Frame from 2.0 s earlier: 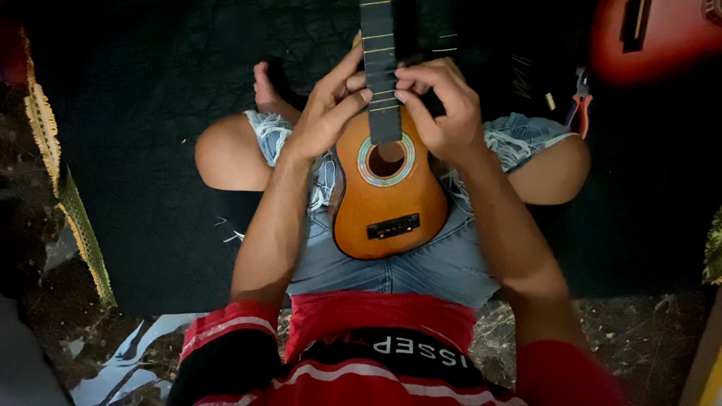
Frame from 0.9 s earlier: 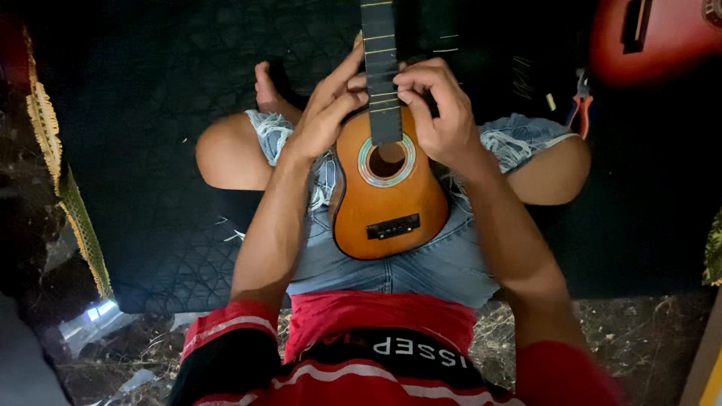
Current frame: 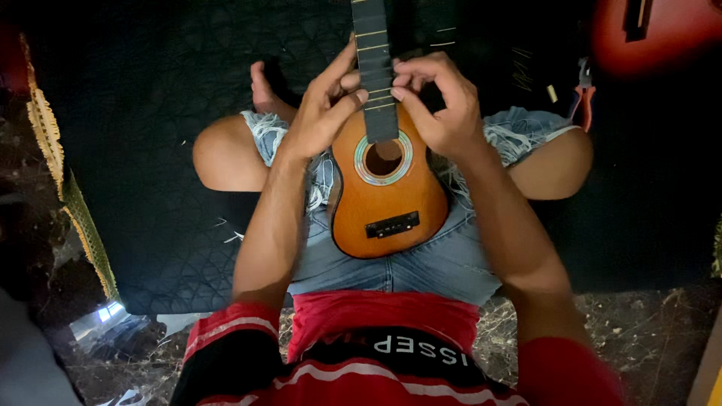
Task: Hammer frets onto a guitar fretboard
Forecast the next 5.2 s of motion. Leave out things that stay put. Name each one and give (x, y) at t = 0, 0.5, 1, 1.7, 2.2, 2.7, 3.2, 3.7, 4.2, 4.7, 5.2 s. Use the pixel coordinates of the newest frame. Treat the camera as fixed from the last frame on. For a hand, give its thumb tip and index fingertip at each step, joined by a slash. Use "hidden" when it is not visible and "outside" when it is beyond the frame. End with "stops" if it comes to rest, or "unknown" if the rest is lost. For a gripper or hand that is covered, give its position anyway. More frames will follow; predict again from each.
thin brass fret wire: (379, 90) (384, 81) (382, 64) (381, 66) (384, 66) (380, 67) stops
left hand: (366, 91)/(366, 35) (363, 85)/(366, 33) (365, 86)/(366, 37) (364, 73)/(384, 40) (366, 72)/(380, 38) (365, 75)/(376, 40) (367, 74)/(380, 41) (356, 72)/(375, 41) (368, 74)/(374, 32) (371, 76)/(383, 40) (372, 68)/(386, 39)
right hand: (398, 91)/(398, 72) (406, 85)/(407, 69) (407, 65)/(405, 56) (406, 65)/(397, 58) (410, 64)/(408, 50) (402, 71)/(397, 63) (403, 74)/(389, 71) (405, 74)/(388, 69) (438, 57)/(443, 34) (404, 79)/(396, 70) (402, 79)/(388, 68)

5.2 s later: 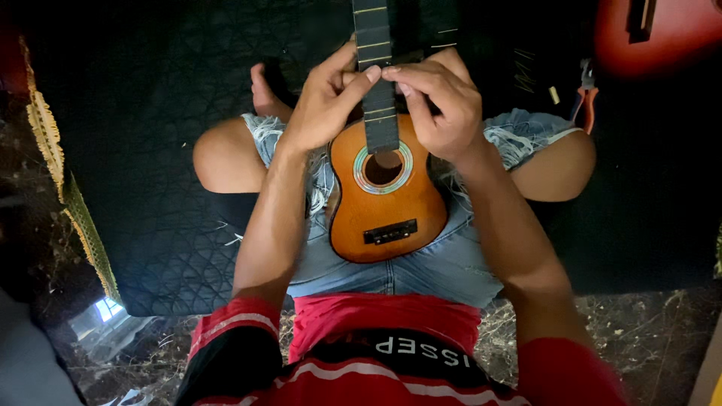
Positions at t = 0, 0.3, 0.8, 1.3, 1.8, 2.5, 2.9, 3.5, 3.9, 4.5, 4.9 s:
small orange guitar: (382, 177) (380, 177) (381, 180) (375, 178) (373, 178) (376, 180) (377, 178) (375, 183) (373, 192) (367, 203) (372, 200)
wooden-handled hammer: hidden (404, 88) (415, 98) (470, 77) (431, 116) (425, 116) (418, 110) (423, 120) (507, 116) (511, 117) (500, 129)
thin brass fret wire: (380, 72) (378, 72) (371, 74) (360, 61) (359, 61) (363, 63) (363, 63) (357, 68) (366, 79) hidden hidden
left hand: (374, 72)/(388, 42) (372, 74)/(384, 47) (365, 74)/(374, 40) (363, 73)/(370, 73) (362, 71)/(370, 72) (363, 75)/(377, 62) (365, 73)/(364, 81) (360, 79)/(337, 95) (360, 80)/(389, 73) (351, 123)/(382, 95) (367, 107)/(397, 98)
right hand: (405, 83)/(390, 73) (457, 45)/(456, 23) (394, 116)/(402, 83) (456, 97)/(473, 52) (418, 147)/(441, 100) (414, 146)/(439, 108) (413, 142)/(431, 99) (417, 146)/(436, 100) (494, 137)/(531, 95) (497, 132)/(532, 90) (486, 149)/(517, 106)

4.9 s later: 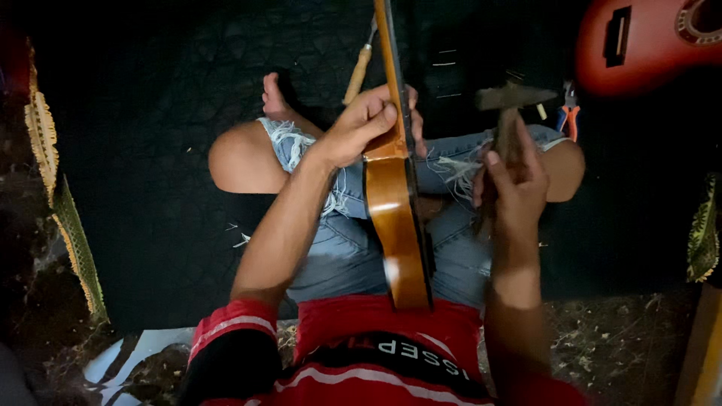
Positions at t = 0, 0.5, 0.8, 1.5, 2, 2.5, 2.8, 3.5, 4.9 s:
wooden-handled hammer: (507, 135) (466, 146) (458, 150) (459, 153) (494, 146) (468, 154) (487, 135) (497, 101) (501, 98)
left hand: (394, 110)/(417, 104) (395, 103)/(423, 106) (392, 112)/(418, 110) (391, 118)/(418, 109) (383, 113)/(416, 113) (380, 117)/(409, 116) (388, 111)/(417, 112) (402, 103)/(418, 87) (389, 99)/(407, 83)
right hand: (492, 154)/(519, 117) (453, 176)/(480, 130) (447, 172)/(475, 126) (441, 180)/(468, 135) (478, 172)/(515, 131) (452, 179)/(476, 137) (467, 162)/(493, 116) (486, 111)/(509, 75) (486, 109)/(513, 75)

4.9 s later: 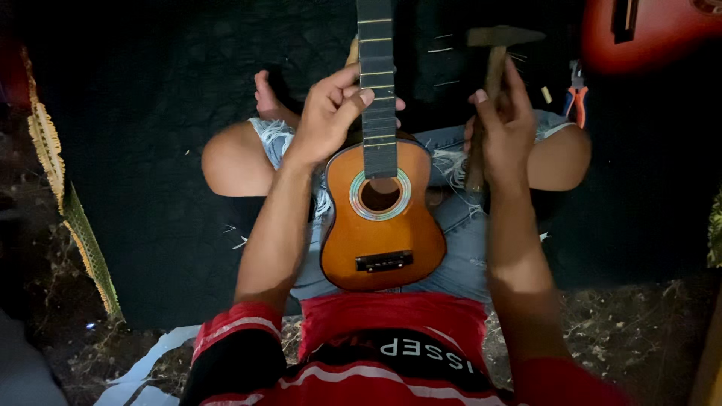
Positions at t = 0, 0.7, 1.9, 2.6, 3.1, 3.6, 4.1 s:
wooden-handled hammer: (493, 85) (488, 86) (457, 104) (422, 121) stops
thin brass fret wire: (378, 87) (384, 96) (358, 111) (368, 105) (375, 101) (370, 104) (363, 103)
left hand: (372, 92)/(391, 74) (382, 107)/(396, 74) (353, 125)/(368, 93) (366, 117)/(380, 85) (371, 116)/(384, 87) (367, 121)/(378, 88) (355, 117)/(369, 75)
right hand: (480, 96)/(508, 58) (476, 96)/(505, 59) (444, 115)/(464, 70) (434, 79)/(432, 63) (547, 53)/(531, 55) (538, 57)/(527, 56) (463, 54)/(470, 48)

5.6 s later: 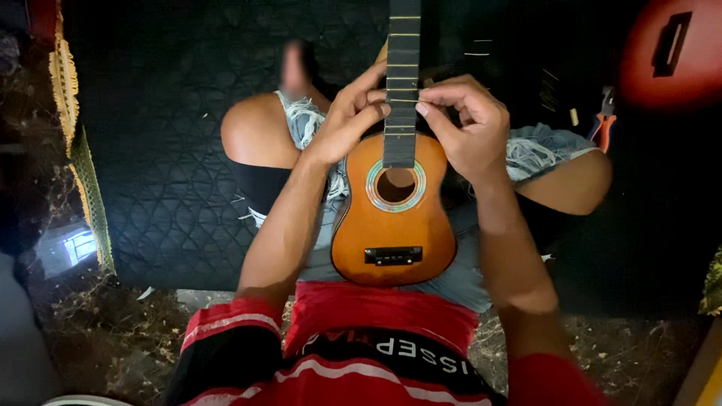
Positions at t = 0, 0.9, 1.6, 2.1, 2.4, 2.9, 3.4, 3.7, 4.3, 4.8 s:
right hand: (421, 103)/(423, 95) (425, 102)/(428, 86) (427, 99)/(441, 81) stops

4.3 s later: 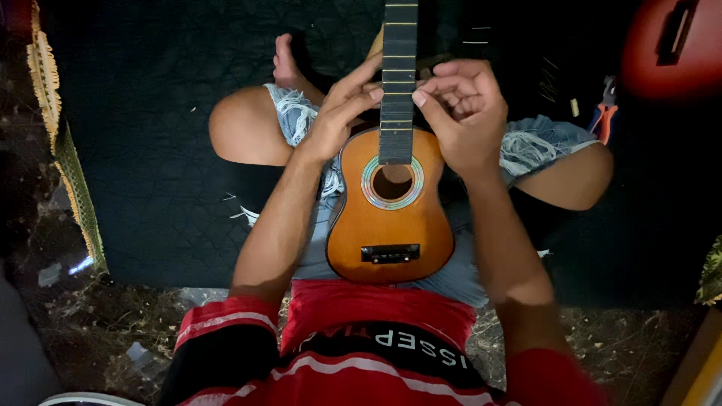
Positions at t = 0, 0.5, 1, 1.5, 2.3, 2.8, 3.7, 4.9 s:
wooden-handled hammer: hidden hidden hidden hidden (432, 94) (502, 102) (463, 141) (494, 148)
left hand: (379, 89)/(393, 51) (377, 91)/(390, 51) (381, 90)/(398, 52) (388, 93)/(402, 53) (393, 97)/(401, 56) (387, 97)/(408, 66) (395, 94)/(415, 69) (377, 78)/(397, 56)
right hand: (420, 93)/(436, 72) (418, 100)/(436, 76) (414, 93)/(431, 74) (413, 94)/(430, 72) (421, 119)/(428, 99) (493, 133)/(502, 88) (447, 159)/(473, 124) (477, 163)/(509, 128)

